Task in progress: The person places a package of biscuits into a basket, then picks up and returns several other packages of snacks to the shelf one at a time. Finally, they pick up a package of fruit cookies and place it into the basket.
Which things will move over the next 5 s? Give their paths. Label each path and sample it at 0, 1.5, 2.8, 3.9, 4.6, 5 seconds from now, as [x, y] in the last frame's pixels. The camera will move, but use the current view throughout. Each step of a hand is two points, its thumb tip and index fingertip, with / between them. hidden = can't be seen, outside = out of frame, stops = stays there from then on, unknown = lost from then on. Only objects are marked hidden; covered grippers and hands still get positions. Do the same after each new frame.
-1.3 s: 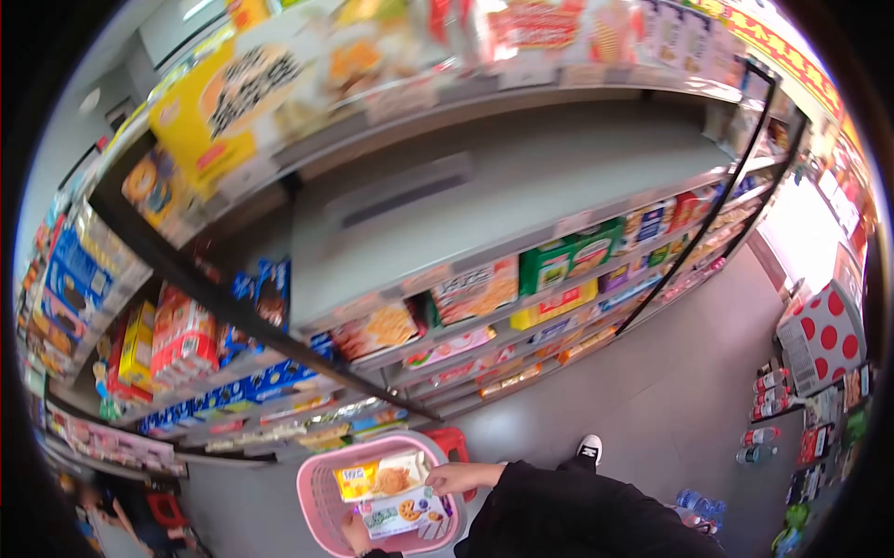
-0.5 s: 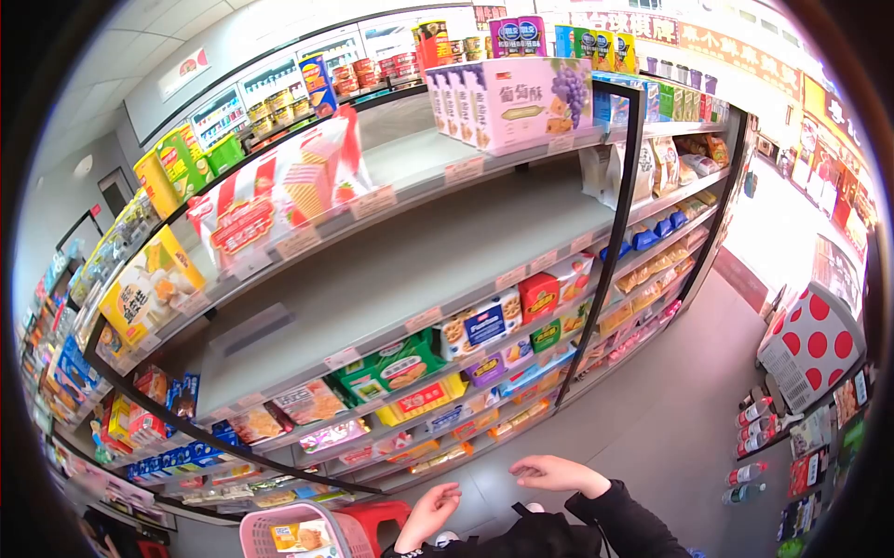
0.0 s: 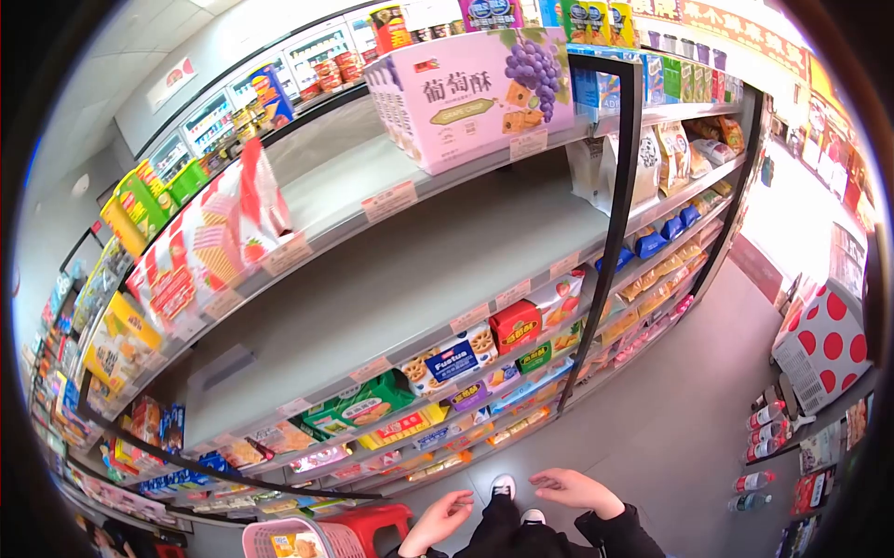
red strawberry pastry pack: [536, 315] [536, 315] [574, 379] [498, 227] [503, 225] [509, 207]
left hand: [469, 509]/[470, 494] [535, 378]/[512, 355] [579, 406]/[550, 374] [447, 238]/[457, 240] [466, 226]/[460, 227] [486, 204]/[478, 190]

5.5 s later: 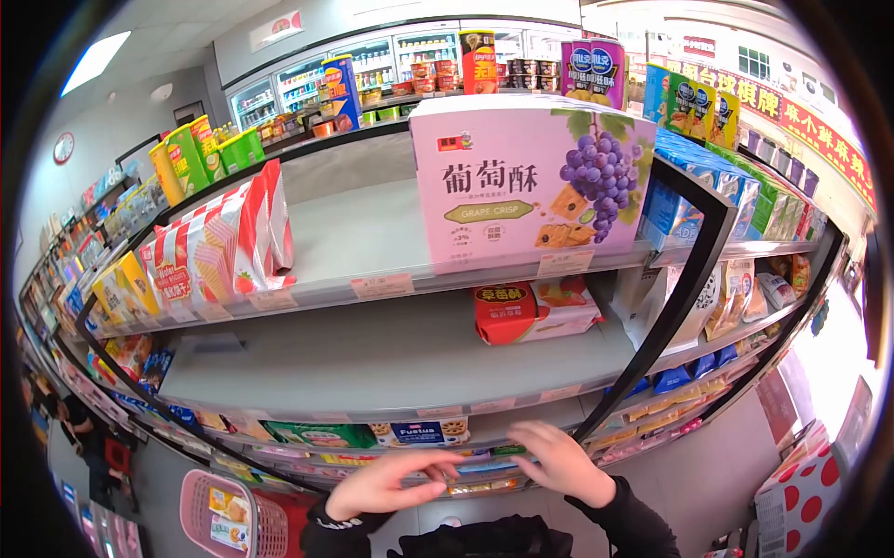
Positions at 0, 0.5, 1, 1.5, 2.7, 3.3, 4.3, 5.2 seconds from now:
red strawberry pastry pack: hidden hidden [523, 419] [527, 430] [501, 326] [539, 297] stops
red strawberry pastry pack: hidden hidden hidden hidden [499, 410] [499, 410] [488, 414] [540, 422]
left hand: [441, 491]/[460, 460] [457, 484]/[465, 467] [489, 427]/[502, 422] [502, 448]/[497, 426] [431, 328]/[447, 333] [491, 289]/[498, 270] [444, 472]/[454, 460] [514, 428]/[521, 424]
right hand: [521, 462]/[515, 444] [526, 396]/[524, 378] [542, 419]/[532, 410] [557, 454]/[558, 433] [581, 354]/[600, 334] [589, 294]/[607, 271] [498, 412]/[493, 393] [545, 458]/[546, 453]

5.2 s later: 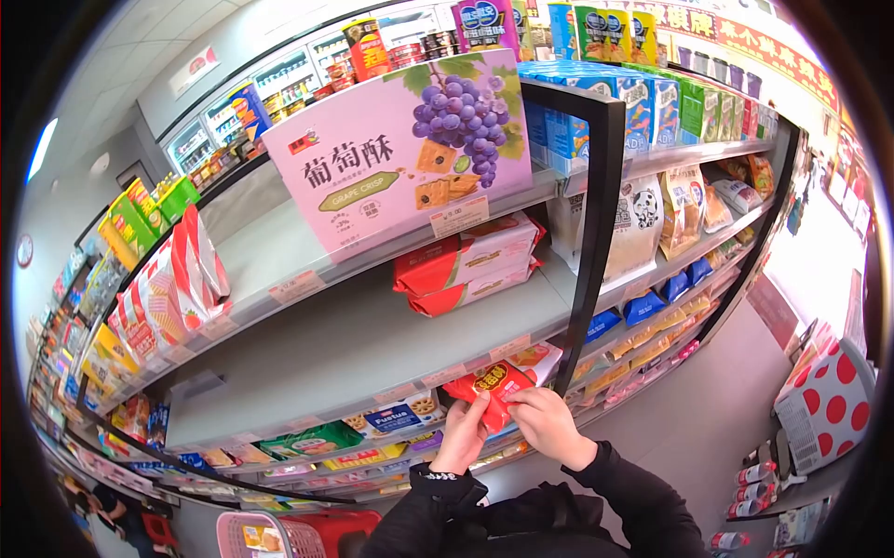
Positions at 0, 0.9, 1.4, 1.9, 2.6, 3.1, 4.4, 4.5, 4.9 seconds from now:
red strawberry pastry pack: [506, 382] [444, 439] [456, 303] [467, 306] [477, 306] stops
blue and white Fustua biscuit pack: [394, 417] [394, 417] [394, 417] [394, 417] [394, 417] [383, 418] [442, 468] [435, 475] [377, 468]
left hand: [479, 394]/[488, 388] [408, 501]/[389, 444] [403, 344]/[391, 302] [415, 344]/[404, 309] [382, 425]/[378, 398] [371, 466]/[368, 452] [411, 484]/[397, 463] [399, 491]/[386, 471] [313, 486]/[315, 465]
right hand: [517, 417]/[515, 412] [528, 415]/[524, 394] [545, 312]/[543, 294] [531, 337]/[544, 284] [512, 405]/[505, 382] [426, 420]/[425, 387] [491, 460]/[484, 439] [498, 468]/[479, 442] [468, 492]/[431, 411]

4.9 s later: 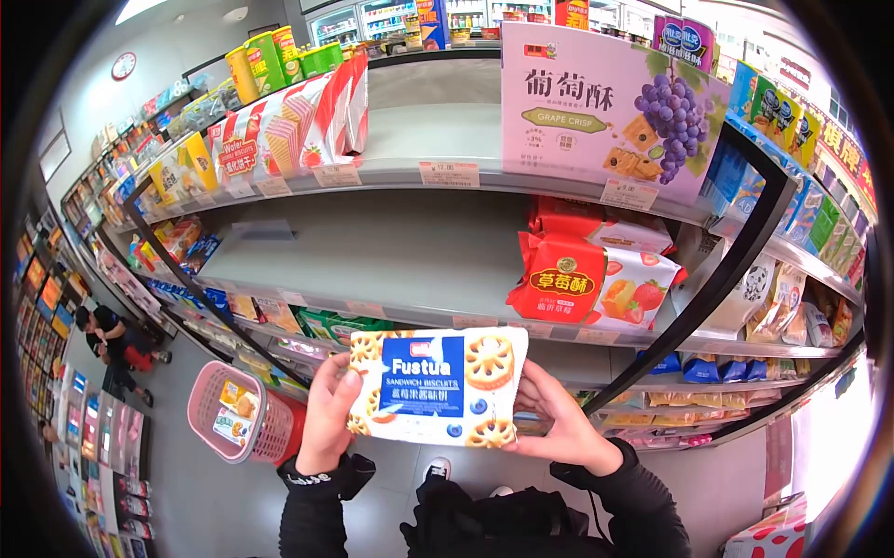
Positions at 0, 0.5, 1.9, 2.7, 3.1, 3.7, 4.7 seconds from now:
blue and white Fustua biscuit pack: [434, 385] [397, 276] [405, 234] [437, 265] [442, 267] [456, 269] [456, 269]
left hand: [353, 373]/[359, 354] [322, 280]/[342, 279] [359, 241]/[382, 212] [363, 289]/[394, 249] [359, 287]/[389, 250] [309, 349]/[322, 338] [313, 343]/[308, 318]
right hand: [504, 450]/[511, 355] [470, 336]/[477, 305] [441, 267]/[463, 239] [476, 298]/[490, 274] [471, 303]/[481, 279] [389, 376]/[397, 352] [382, 347]/[396, 333]

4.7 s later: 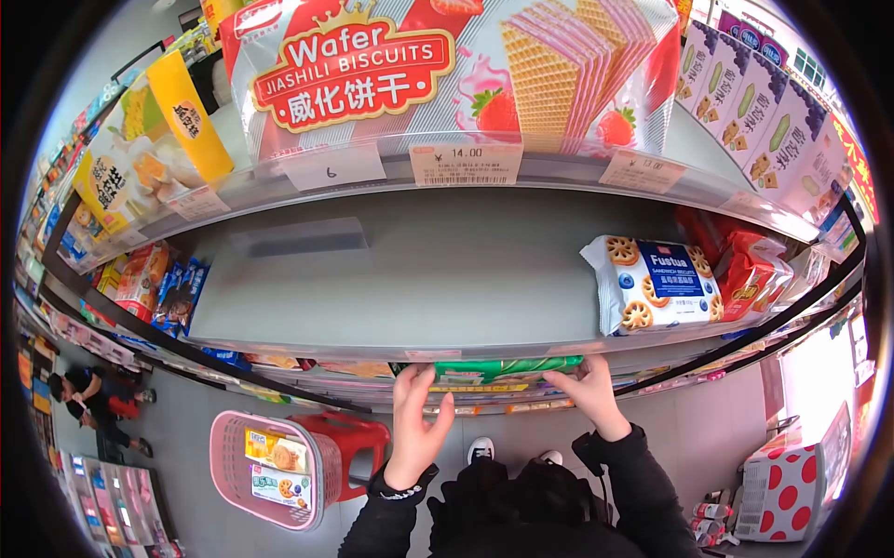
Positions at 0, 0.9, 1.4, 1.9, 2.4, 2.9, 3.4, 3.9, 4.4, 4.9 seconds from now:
green scallion cracker pack: [489, 371] [606, 457] [612, 489] [502, 275] [483, 223] [485, 233] stops
green scallion cracker pack: hidden hidden hidden hidden hidden hidden hidden hidden [522, 358] [528, 425]
left hand: [449, 400]/[432, 368] [534, 480]/[519, 455] [483, 523]/[464, 486] [410, 328]/[418, 279] [422, 219]/[423, 207] [424, 470]/[443, 432] [451, 416]/[457, 391] [456, 409]/[462, 388] [453, 365]/[468, 348] [466, 490]/[463, 440]
right hand: [545, 377]/[551, 354] [638, 469]/[665, 424] [640, 517]/[677, 464] [592, 322]/[606, 273] [564, 250]/[569, 231] [540, 444]/[534, 411] [543, 328]/[551, 306] [563, 314]/[575, 291] [596, 377]/[600, 371] [624, 473]/[627, 465]

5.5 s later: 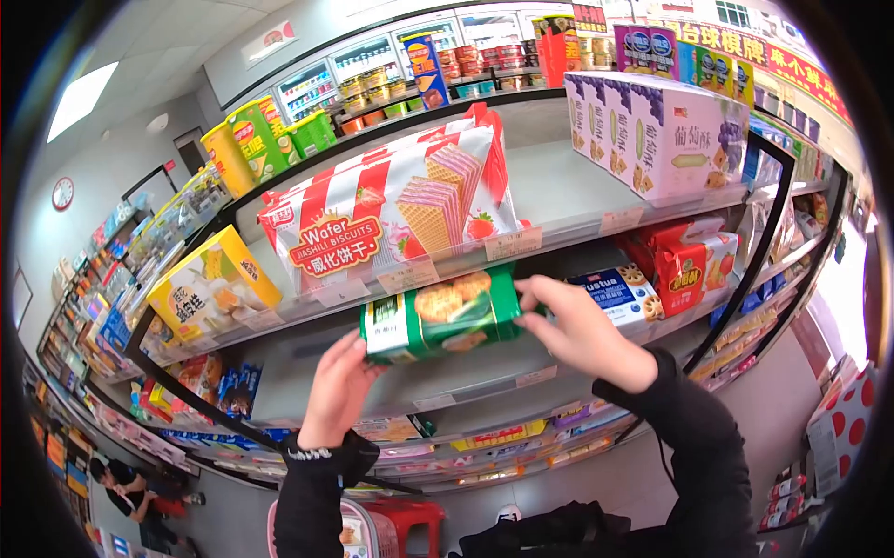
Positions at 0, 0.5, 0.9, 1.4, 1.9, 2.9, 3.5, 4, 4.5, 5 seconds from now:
green scallion cracker pack: [441, 314] [448, 301] [445, 289] stops
green scallion cracker pack: hidden hidden hidden hidden hidden [526, 394] [527, 405] [489, 452] [449, 348] [450, 345]
left hand: [358, 341]/[378, 323] [354, 307]/[362, 287] [357, 288]/[370, 280] [356, 302]/[364, 294] [414, 459]/[423, 447] [465, 405]/[461, 388] [491, 418]/[485, 406] [451, 502]/[423, 470] [400, 390]/[374, 358] [398, 388]/[382, 357]
right hand: [524, 320]/[530, 303] [529, 291]/[515, 277] [527, 292]/[517, 281] [552, 318]/[550, 274] [533, 386]/[534, 378] [587, 381]/[585, 370] [573, 389]/[577, 381] [556, 476]/[557, 447] [517, 371]/[526, 340] [528, 374]/[530, 339]

